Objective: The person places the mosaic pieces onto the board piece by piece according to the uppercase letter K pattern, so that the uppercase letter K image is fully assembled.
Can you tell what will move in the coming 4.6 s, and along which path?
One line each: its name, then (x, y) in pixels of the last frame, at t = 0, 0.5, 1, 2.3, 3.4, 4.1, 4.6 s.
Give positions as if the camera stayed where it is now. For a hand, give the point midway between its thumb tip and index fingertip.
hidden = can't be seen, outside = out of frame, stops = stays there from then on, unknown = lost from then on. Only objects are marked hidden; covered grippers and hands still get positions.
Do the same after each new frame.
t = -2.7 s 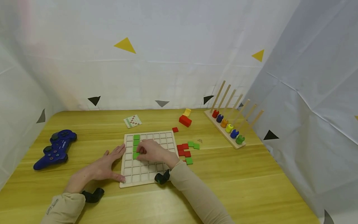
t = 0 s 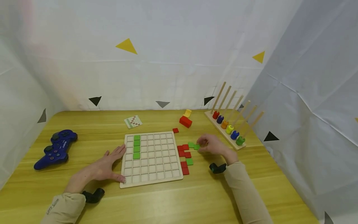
green square mosaic tile: (197, 147) (197, 147) (197, 146) (152, 149) (136, 159) (136, 163) (136, 163)
right hand: (201, 147) (201, 147) (202, 146) (157, 151) (141, 160) (141, 163) (141, 163)

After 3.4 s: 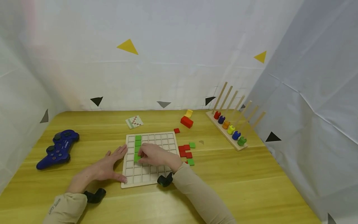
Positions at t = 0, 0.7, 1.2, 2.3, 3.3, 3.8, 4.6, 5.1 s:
right hand: (142, 160) (142, 164) (142, 163) (142, 163) (188, 145) (197, 144) stops

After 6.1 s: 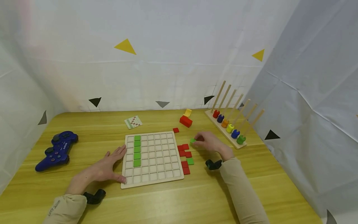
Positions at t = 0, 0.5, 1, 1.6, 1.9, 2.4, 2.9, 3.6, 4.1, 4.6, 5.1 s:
green square mosaic tile: (192, 141) (185, 142) (162, 148) (143, 157) (142, 159) (139, 169) stops
right hand: (198, 142) (189, 142) (167, 150) (148, 158) (146, 160) (143, 169) (142, 172) (141, 171) (141, 171) (141, 171) (143, 165)

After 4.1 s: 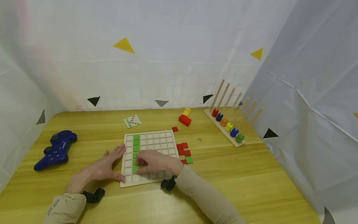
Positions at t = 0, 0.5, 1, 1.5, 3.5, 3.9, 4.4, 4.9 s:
green square mosaic tile: (189, 160) (189, 160) (189, 160) (189, 160) (188, 159) (188, 159) (188, 155) (176, 154)
right hand: (140, 169) (140, 169) (142, 163) (170, 144) (194, 159) (194, 158) (193, 155) (181, 155)

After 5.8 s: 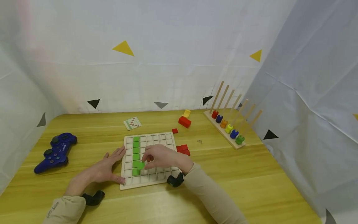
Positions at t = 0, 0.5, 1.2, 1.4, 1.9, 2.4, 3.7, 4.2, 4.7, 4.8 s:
green square mosaic tile: (141, 166) (137, 173) (136, 180) stops
right hand: (147, 166) (143, 174) (143, 180) (143, 180) (143, 180) (142, 180) (175, 132) (178, 135) stops

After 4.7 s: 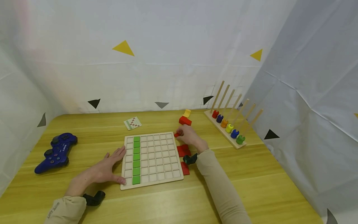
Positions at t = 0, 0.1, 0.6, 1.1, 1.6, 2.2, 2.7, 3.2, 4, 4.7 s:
red square mosaic tile: (177, 135) (177, 135) (177, 135) (177, 136) (167, 131) (163, 137) stops
right hand: (180, 135) (180, 135) (180, 137) (181, 137) (170, 133) (165, 138) (165, 137) (166, 136) (166, 137) (183, 140)

